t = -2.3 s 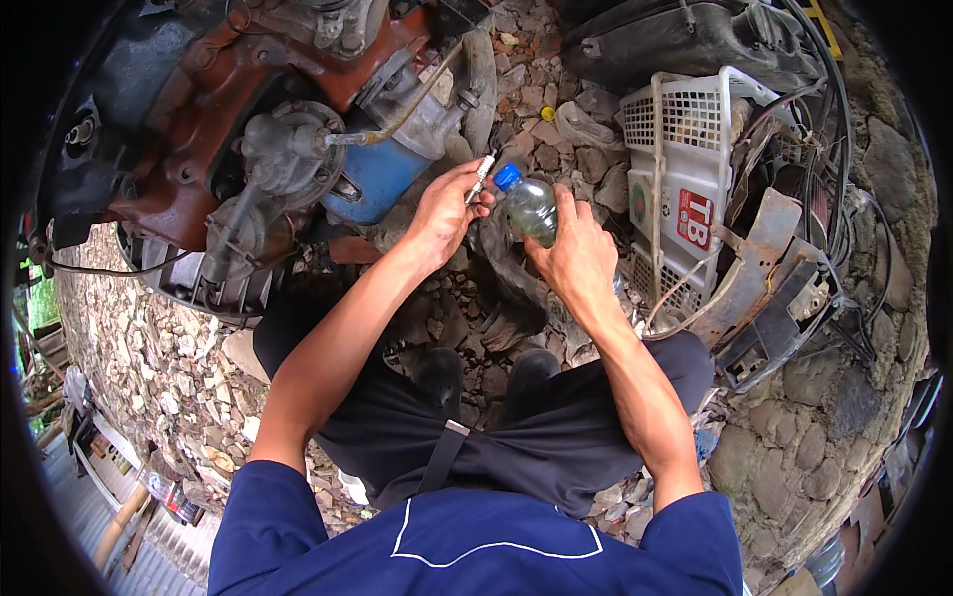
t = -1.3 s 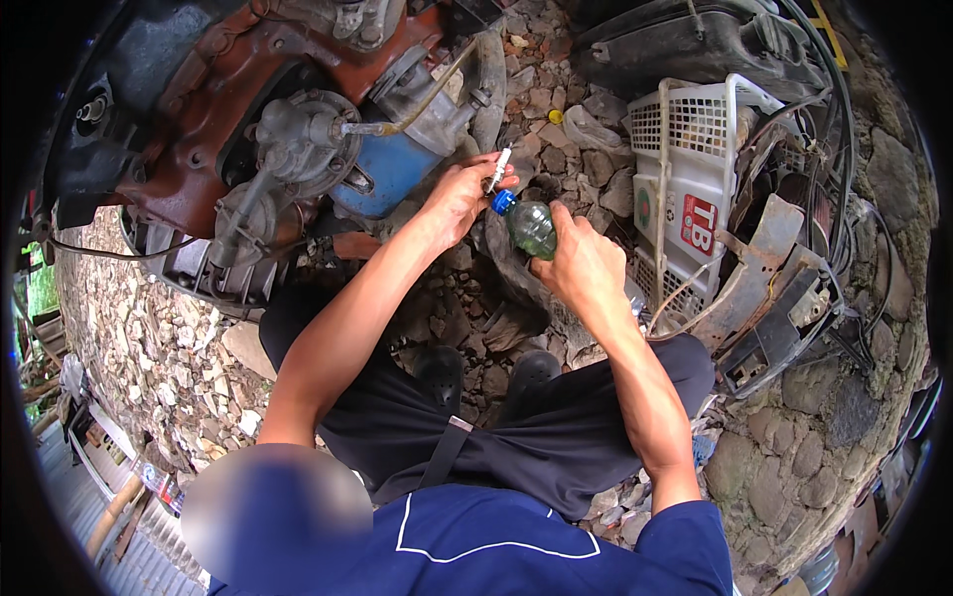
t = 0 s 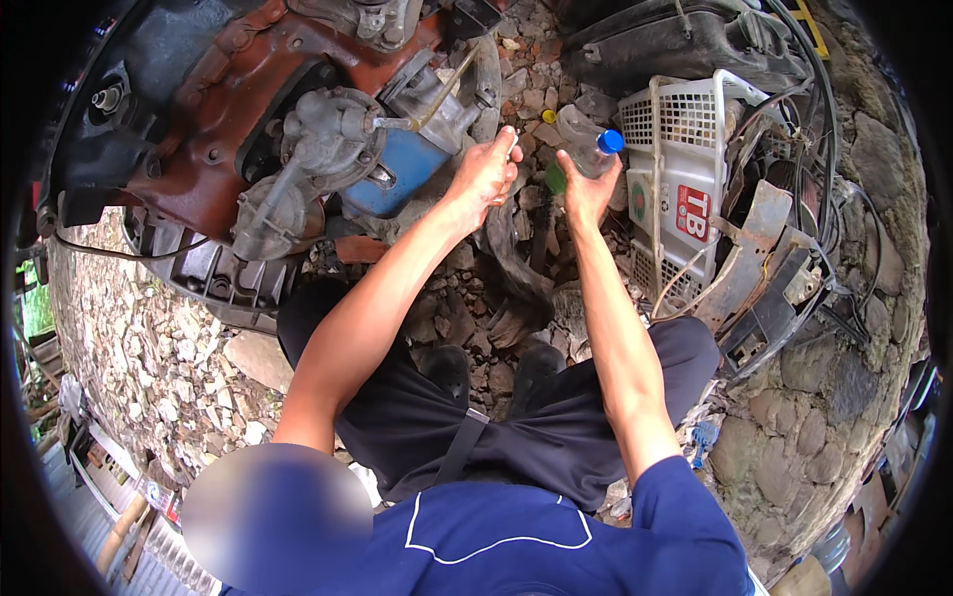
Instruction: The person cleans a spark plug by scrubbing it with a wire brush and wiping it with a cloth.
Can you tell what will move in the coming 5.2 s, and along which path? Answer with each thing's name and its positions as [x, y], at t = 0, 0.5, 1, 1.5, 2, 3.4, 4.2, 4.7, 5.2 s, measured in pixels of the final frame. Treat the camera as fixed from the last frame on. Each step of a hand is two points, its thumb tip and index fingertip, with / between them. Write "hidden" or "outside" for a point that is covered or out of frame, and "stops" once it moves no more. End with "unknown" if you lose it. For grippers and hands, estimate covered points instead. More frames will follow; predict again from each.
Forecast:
white and metal spark plug: [511, 145] [516, 159] [520, 179] [514, 177] [509, 179] [501, 192] [519, 163] [542, 191] [551, 173]
clear plastic bottle with blue cap: [585, 164] [571, 143] [513, 113] [514, 132] [582, 125] [512, 149] stops
gray cloth rag: [517, 268] [517, 268] [517, 268] [517, 268] [517, 268] [520, 252] [615, 230] [617, 184] [617, 192]
left hand: [512, 132]/[517, 160] [518, 148]/[528, 147] [526, 157]/[528, 155] [516, 153]/[520, 155] [523, 180]/[514, 193] [503, 159]/[525, 189] [511, 129]/[536, 143] [532, 144]/[558, 185] [545, 131]/[577, 166]
right hand: [561, 153]/[609, 147] [548, 147]/[584, 137] [505, 134]/[533, 98] [503, 154]/[531, 118] [542, 135]/[575, 128] [504, 230]/[527, 218] [625, 254]/[631, 222] [553, 173]/[546, 162] [558, 183]/[550, 168]

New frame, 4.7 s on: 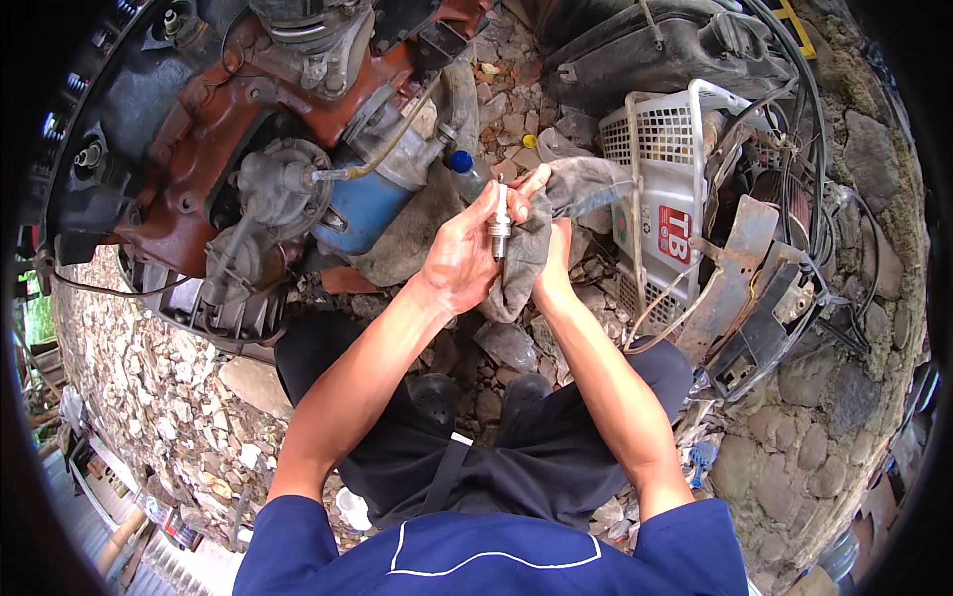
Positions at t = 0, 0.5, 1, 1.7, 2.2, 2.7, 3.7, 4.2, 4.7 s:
white and metal spark plug: [500, 223] [509, 204] [495, 222] [495, 233] hidden hidden hidden [505, 171] [477, 150]
gray cloth rag: [548, 221] [532, 232] [567, 228] [562, 218] [547, 187] [577, 197] [539, 188] [553, 186] [534, 186]
left hand: [488, 177]/[516, 216] [502, 162]/[536, 196] [489, 171]/[520, 216] [490, 192]/[529, 212] [488, 174]/[497, 147] [544, 251]/[527, 200] [526, 195]/[505, 155] [504, 184]/[509, 150] [474, 149]/[474, 141]
right hand: [521, 201]/[516, 190] [523, 212]/[518, 197] [567, 191]/[539, 191] [595, 180]/[546, 187] [531, 179]/[512, 192] [591, 168]/[557, 171] [567, 174]/[555, 166] [553, 164]/[544, 154] [561, 154]/[553, 146]

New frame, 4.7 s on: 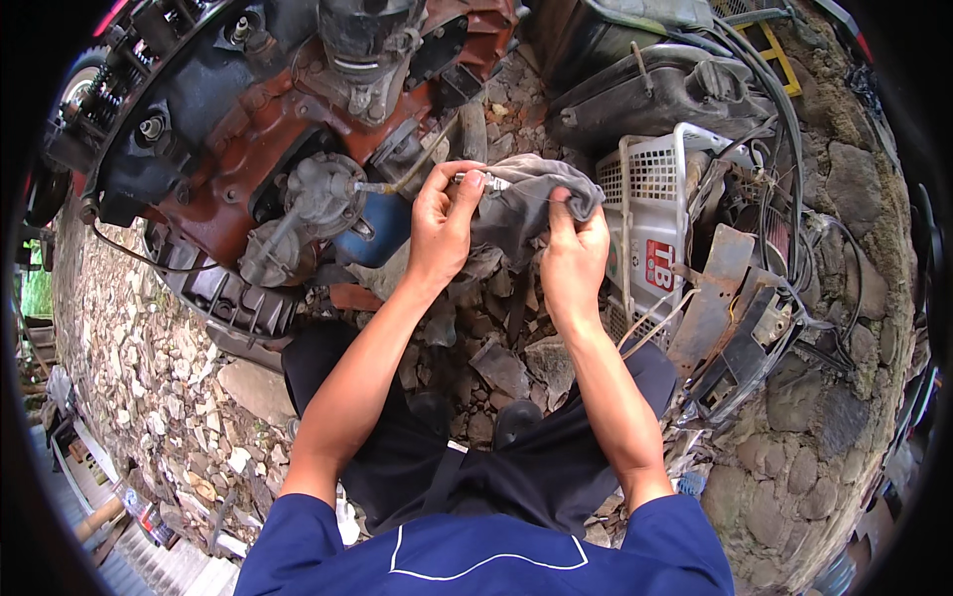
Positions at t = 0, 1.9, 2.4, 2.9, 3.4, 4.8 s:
white and metal spark plug: [485, 182] [489, 220] [486, 209] [478, 205] [490, 223] [495, 233]
gray cloth rag: [530, 203] [527, 232] [532, 222] [528, 232] [528, 243] [555, 242]
left hand: [483, 181]/[483, 175] [475, 189]/[470, 201] [473, 180]/[472, 195] [461, 172]/[462, 188] [488, 193]/[481, 208] [468, 198]/[471, 212]
right hand: [556, 188]/[550, 182] [521, 226]/[519, 224] [536, 258]/[516, 232] [539, 240]/[528, 225] [509, 247]/[512, 222] [534, 260]/[522, 249]

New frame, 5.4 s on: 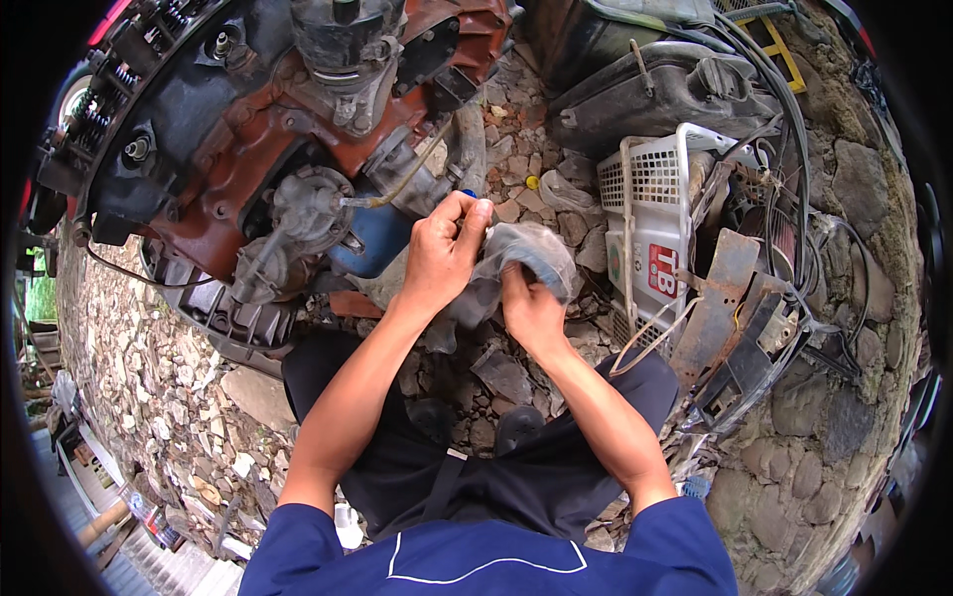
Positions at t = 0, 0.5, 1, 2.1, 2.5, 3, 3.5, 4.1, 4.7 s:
white and metal spark plug: [490, 224] [491, 209] hidden [495, 241] [497, 220] [498, 222] [495, 233] [504, 243] [496, 234]
gray cloth rag: [521, 258] [539, 241] [530, 243] [530, 257] [551, 247] [541, 240] [542, 254] [518, 271] [537, 254]
left hand: [484, 205]/[482, 222] [492, 214]/[503, 188] [500, 239]/[497, 216] [494, 248]/[501, 233] [481, 221]/[489, 209] [488, 222]/[494, 210] [482, 211]/[485, 234] [493, 232]/[492, 231] [487, 227]/[487, 229]
right hand: [505, 255]/[506, 240] [554, 240]/[545, 229] [518, 245]/[515, 222] [534, 242]/[520, 252] [581, 230]/[565, 215] [524, 242]/[528, 227] [500, 259]/[519, 248] [546, 236]/[533, 230] [510, 257]/[511, 240]

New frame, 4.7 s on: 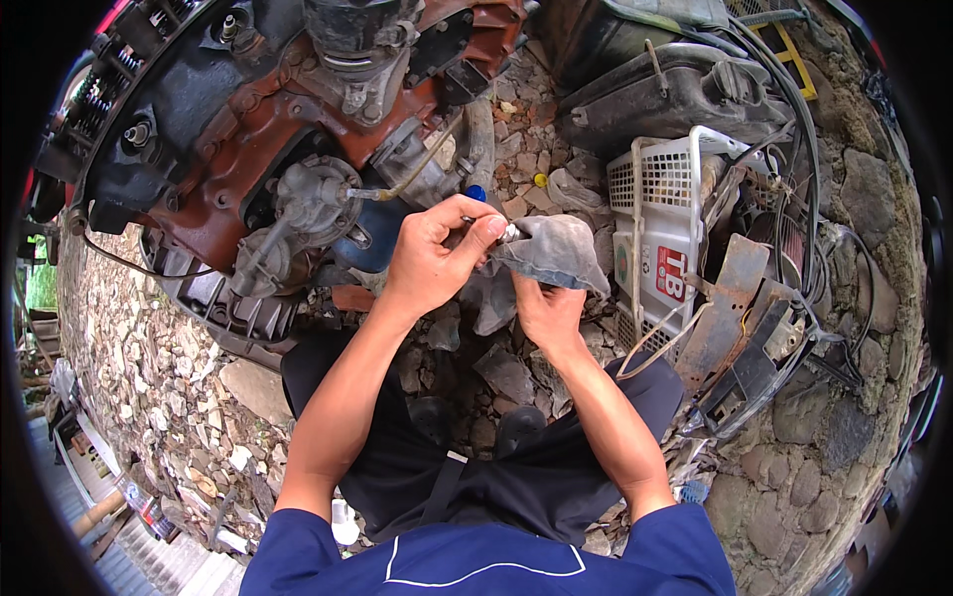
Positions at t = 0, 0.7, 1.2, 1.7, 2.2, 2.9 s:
white and metal spark plug: [506, 231] [510, 234] [514, 229] [508, 225] [522, 231] [539, 238]
gray cloth rag: [548, 253] [552, 244] [558, 253] [541, 234] [526, 261] [542, 232]
left hand: [497, 224]/[497, 225] [510, 229]/[504, 224] [487, 210]/[501, 214] [501, 215]/[515, 207] [522, 238]/[520, 234] [529, 264]/[520, 247]
right hand: [520, 255]/[521, 237] [517, 256]/[520, 241] [526, 258]/[527, 244] [520, 237]/[514, 225] [553, 222]/[533, 258] [563, 228]/[544, 221]

